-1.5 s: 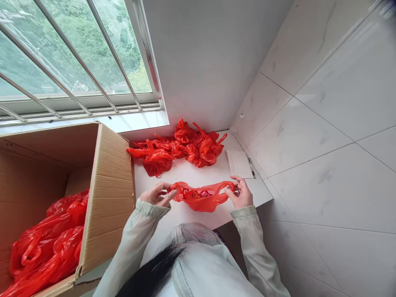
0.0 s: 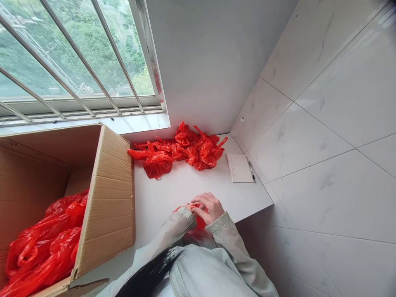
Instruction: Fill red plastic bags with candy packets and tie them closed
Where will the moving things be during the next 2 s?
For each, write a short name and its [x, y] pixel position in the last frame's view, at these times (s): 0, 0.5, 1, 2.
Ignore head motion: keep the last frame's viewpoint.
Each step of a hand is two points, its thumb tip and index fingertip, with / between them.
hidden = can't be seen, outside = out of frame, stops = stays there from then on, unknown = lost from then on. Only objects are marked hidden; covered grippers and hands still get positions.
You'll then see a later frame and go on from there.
red plastic bag of candy: [198, 219] [198, 212] [194, 216] [190, 214]
left hand: [199, 211]/[198, 203] [197, 214]/[198, 212] [192, 204]/[194, 209] [172, 229]/[171, 223]
right hand: [196, 206]/[191, 204] [204, 215]/[203, 216] [196, 209]/[191, 207] [214, 205]/[211, 200]

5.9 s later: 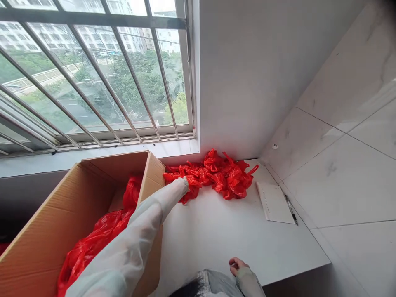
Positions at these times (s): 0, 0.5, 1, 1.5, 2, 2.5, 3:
red plastic bag of candy: hidden [192, 198] [221, 248] [229, 236] [228, 235] [235, 235] [240, 233]
right hand: [232, 270]/[230, 267] [242, 261]/[237, 256] [231, 248]/[226, 247] [258, 246]/[251, 238] [241, 231]/[241, 229] [258, 229]/[258, 225] [270, 229]/[269, 218]

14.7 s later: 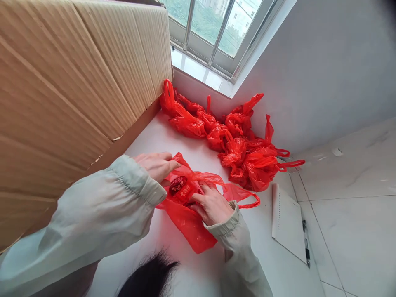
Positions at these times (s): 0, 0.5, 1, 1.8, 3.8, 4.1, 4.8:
red plastic bag of candy: [193, 206] [186, 202] [190, 201] [198, 200] [198, 200] [192, 205] [190, 207]
red and white candy packet: hidden hidden [183, 192] [232, 208] [216, 194] [183, 188] [175, 189]
right hand: [193, 204]/[188, 203] [179, 186]/[171, 178] [191, 192]/[186, 190] [221, 208]/[221, 211] [213, 191]/[211, 190] [190, 188]/[186, 182] [188, 205]/[182, 203]

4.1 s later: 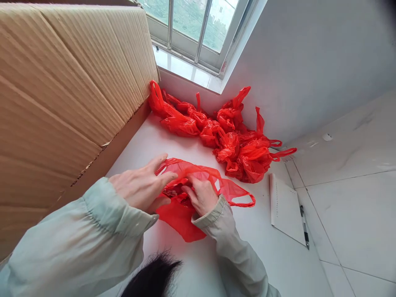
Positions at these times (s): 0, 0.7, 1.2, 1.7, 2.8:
red plastic bag of candy: [189, 202] [187, 204] [187, 204] [186, 204] [196, 207]
red candy packet: hidden hidden hidden [184, 190] [203, 190]
left hand: [162, 188]/[173, 179] [160, 189]/[176, 177] [162, 190]/[175, 178] [162, 189]/[179, 178] [201, 190]/[194, 186]
right hand: [187, 186]/[182, 181] [186, 203]/[180, 202] [188, 191]/[185, 179] [185, 190]/[178, 186] [208, 191]/[205, 189]

